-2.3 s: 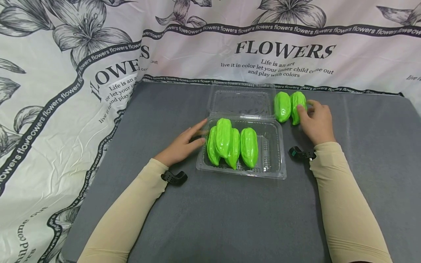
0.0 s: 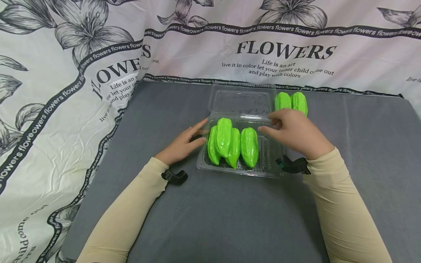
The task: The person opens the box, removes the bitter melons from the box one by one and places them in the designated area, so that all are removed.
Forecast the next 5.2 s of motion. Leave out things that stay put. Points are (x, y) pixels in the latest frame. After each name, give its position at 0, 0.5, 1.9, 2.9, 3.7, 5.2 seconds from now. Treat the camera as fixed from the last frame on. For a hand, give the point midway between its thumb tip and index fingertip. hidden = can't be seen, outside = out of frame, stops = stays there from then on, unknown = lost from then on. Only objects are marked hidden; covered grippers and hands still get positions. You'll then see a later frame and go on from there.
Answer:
green bitter melon: (249, 148) (249, 148) (249, 147) (251, 147) (252, 143) (266, 124)
right hand: (265, 129) (262, 138) (255, 149) (255, 149) (256, 145) (267, 126)

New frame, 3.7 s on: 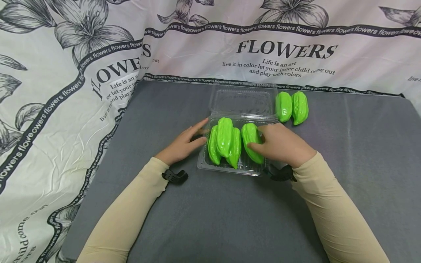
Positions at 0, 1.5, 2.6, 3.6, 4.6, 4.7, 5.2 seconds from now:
green bitter melon: (253, 142) (266, 124) (295, 106) (318, 99) (323, 103) (323, 104) (320, 108)
right hand: (257, 145) (267, 125) (299, 99) (322, 92) (329, 96) (328, 97) (328, 102)

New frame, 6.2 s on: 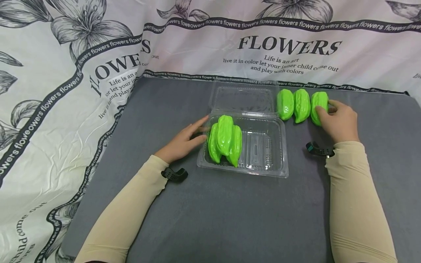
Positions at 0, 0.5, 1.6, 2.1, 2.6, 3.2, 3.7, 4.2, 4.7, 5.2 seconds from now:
right hand: (326, 102) (324, 102) (330, 100) (331, 96) (328, 95) (317, 94) (306, 96) (296, 98) (280, 104) (266, 111)

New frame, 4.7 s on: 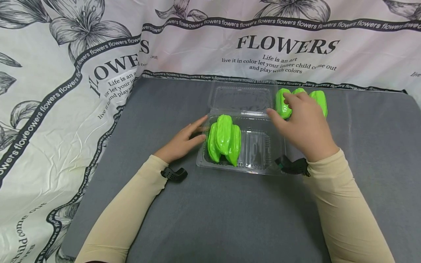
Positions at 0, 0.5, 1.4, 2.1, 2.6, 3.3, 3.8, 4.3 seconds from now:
green bitter melon: (224, 134) (224, 134) (224, 134) (224, 134) (224, 134) (222, 133) (225, 130) (230, 126)
right hand: (278, 103) (265, 110) (244, 123) (232, 134) (227, 139) (228, 136) (231, 133) (237, 129)

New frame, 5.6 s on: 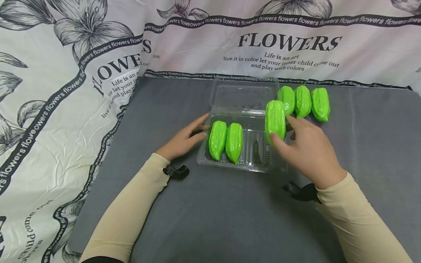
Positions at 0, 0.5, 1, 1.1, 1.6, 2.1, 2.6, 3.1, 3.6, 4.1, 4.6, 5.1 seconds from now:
green bitter melon: (275, 122) (292, 126) (301, 127) (303, 127) (294, 133) (292, 135) (291, 136) stops
right hand: (279, 129) (295, 137) (302, 137) (302, 136) (296, 142) (295, 144) (293, 145) (293, 144) (293, 144) (295, 144) (298, 142) (295, 137)

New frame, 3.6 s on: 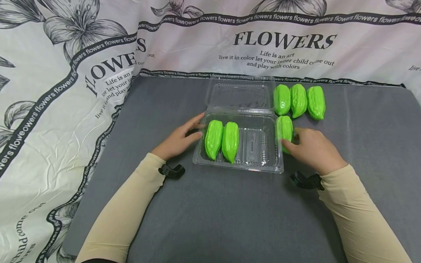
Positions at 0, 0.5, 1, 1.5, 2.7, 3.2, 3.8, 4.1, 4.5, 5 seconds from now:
right hand: (290, 143) (291, 142) (294, 140) (291, 136) (256, 138) (241, 138) (237, 145) (235, 146) (234, 146) (239, 143)

